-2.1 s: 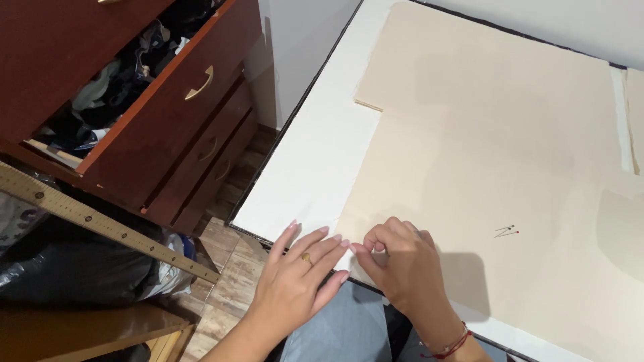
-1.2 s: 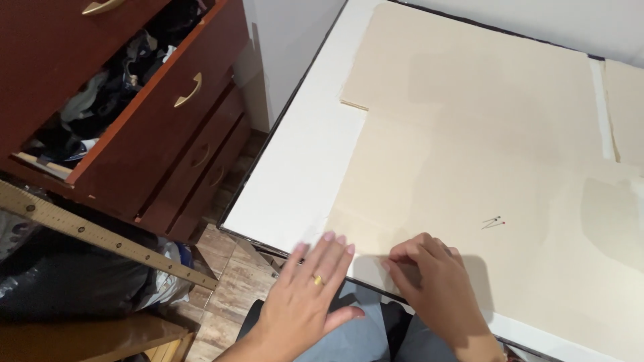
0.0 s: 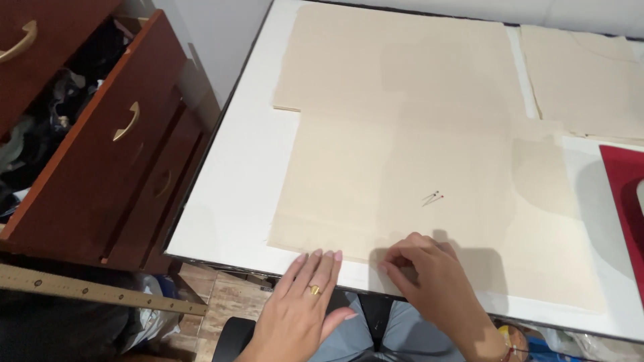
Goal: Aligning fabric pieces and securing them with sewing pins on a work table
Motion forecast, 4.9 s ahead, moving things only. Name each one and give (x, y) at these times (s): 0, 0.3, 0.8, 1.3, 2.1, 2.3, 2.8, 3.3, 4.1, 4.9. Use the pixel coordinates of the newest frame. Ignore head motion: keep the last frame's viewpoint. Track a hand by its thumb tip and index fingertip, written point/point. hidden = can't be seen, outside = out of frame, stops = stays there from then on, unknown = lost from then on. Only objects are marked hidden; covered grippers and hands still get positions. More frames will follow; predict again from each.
left hand: (358, 313)/(339, 254) (374, 318)/(365, 259) (389, 326)/(384, 264) (410, 337)/(404, 268) (430, 325)/(426, 270) (442, 328)/(441, 273) (458, 337)/(450, 273) (472, 354)/(464, 277) (488, 346)/(486, 281) (503, 348)/(508, 291)
right hand: (386, 268)/(390, 267) (390, 269)/(396, 274) (408, 272)/(421, 279) (424, 277)/(439, 282) (461, 279)/(472, 282) (462, 277)/(475, 280) (484, 282)/(492, 284) (505, 289)/(509, 287) (526, 290)/(530, 290) (538, 298)/(559, 302)

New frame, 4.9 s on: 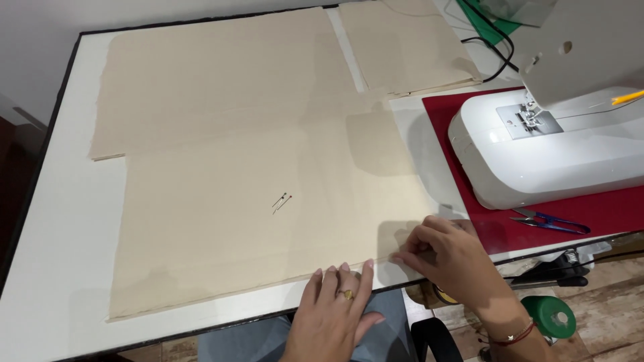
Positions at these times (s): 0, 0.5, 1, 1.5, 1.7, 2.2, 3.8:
left hand: (384, 318)/(367, 265) (400, 314)/(384, 261) (409, 309)/(399, 258) (420, 308)/(412, 256) (423, 308)/(415, 255) (438, 316)/(426, 253) (446, 307)/(434, 250)
right hand: (395, 261)/(414, 257) (415, 255)/(428, 252) (434, 253)/(441, 248) (432, 252)/(444, 246) (434, 252)/(447, 248) (441, 250)/(450, 246) (445, 247)/(448, 239)

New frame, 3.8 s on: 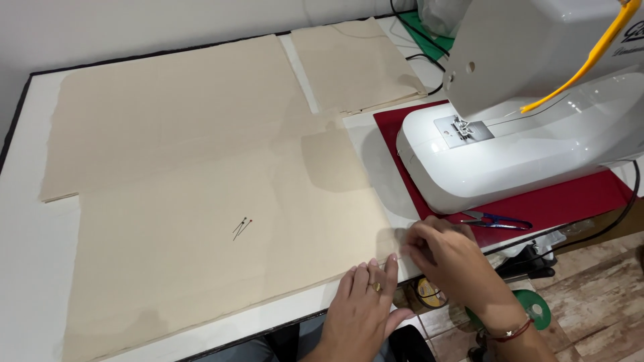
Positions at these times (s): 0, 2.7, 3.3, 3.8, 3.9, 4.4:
large beige fabric piece with folded hem: (228, 224) (216, 243) (186, 258) (187, 253) (191, 251) (200, 249)
left hand: (412, 314)/(394, 259) outside/(94, 358) outside outside outside (84, 356)/outside
right hand: (405, 255)/(408, 247) (147, 348)/(158, 343) (140, 353)/(128, 354) (118, 351)/(126, 349) (121, 348)/(129, 348) (122, 345)/(139, 342)

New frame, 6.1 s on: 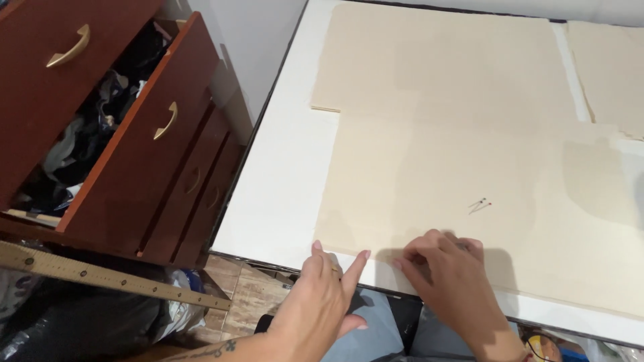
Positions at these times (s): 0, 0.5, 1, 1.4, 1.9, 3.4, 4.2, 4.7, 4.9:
red-headed sewing pin: (481, 208) (481, 208) (481, 208) (483, 217) (391, 257) (360, 251) (362, 253) (348, 256) (348, 256)
left hand: (364, 328)/(370, 253) (376, 332)/(391, 253) (369, 331)/(392, 254) (367, 326)/(389, 253) (367, 322)/(390, 251) (359, 304)/(344, 247) (370, 306)/(352, 252) (346, 298)/(325, 248) (339, 293)/(319, 250)
right hand: (400, 263)/(410, 262) (395, 260)/(420, 266) (492, 208)/(490, 205) (495, 221)/(495, 229) (395, 263)/(393, 261) (394, 266)/(371, 250) (378, 255)/(371, 250) (378, 274)/(370, 259) (373, 283)/(364, 261)

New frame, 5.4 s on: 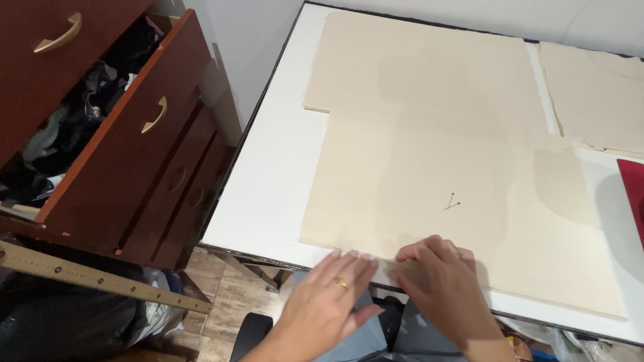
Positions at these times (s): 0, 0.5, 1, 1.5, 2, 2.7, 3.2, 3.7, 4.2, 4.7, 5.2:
dark-headed sewing pin: (452, 206) (452, 206) (452, 206) (452, 206) (452, 206) (452, 206) (452, 206) (452, 206) (453, 205) (500, 226) (498, 276)
left hand: (384, 310)/(377, 263) (403, 316)/(384, 260) (411, 325)/(397, 262) (421, 322)/(421, 266) (441, 337)/(439, 267) (468, 342)/(456, 271) (489, 347)/(478, 275) (509, 351)/(496, 276) (501, 348)/(491, 281) (498, 344)/(488, 278) (505, 338)/(483, 280)
right hand: (394, 276)/(398, 263) (396, 265)/(411, 272) (418, 269)/(429, 278) (438, 273)/(451, 281) (461, 272)/(469, 281) (482, 283)/(498, 288) (494, 284)/(515, 295) (503, 280)/(525, 291) (458, 202)/(458, 203) (505, 234)/(497, 228) (506, 287)/(502, 278)

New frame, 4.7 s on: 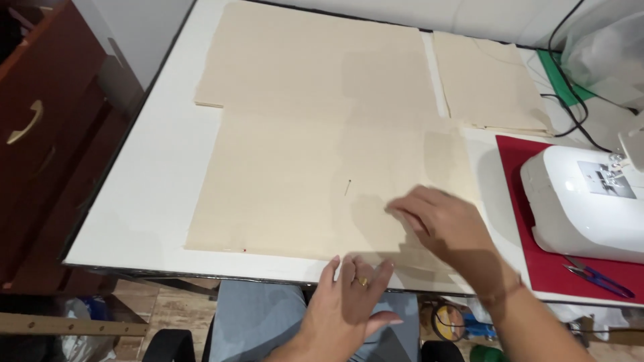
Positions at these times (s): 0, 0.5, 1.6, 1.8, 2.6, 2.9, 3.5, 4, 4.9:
large beige fabric piece with folded hem: (340, 186) (345, 184) (343, 182) (345, 184) (345, 185) (339, 185) (288, 176) stops
dark-headed sewing pin: (387, 209) (392, 257) (369, 256) (369, 256) (360, 263) stops
left hand: (400, 322)/(387, 260) (402, 315)/(381, 262) (381, 322)/(357, 277) (377, 319)/(351, 283) (349, 299)/(328, 273) (337, 299)/(319, 274) (272, 284)/(253, 267) (349, 303)/(336, 254) (372, 324)/(354, 260)
right hand: (394, 216)/(389, 211) (402, 267)/(398, 259) (401, 267)/(382, 254) (393, 262)/(382, 255) (391, 275)/(382, 260) (378, 289)/(373, 256) (331, 286)/(322, 253) (356, 261)/(358, 261) (377, 264)/(388, 265)

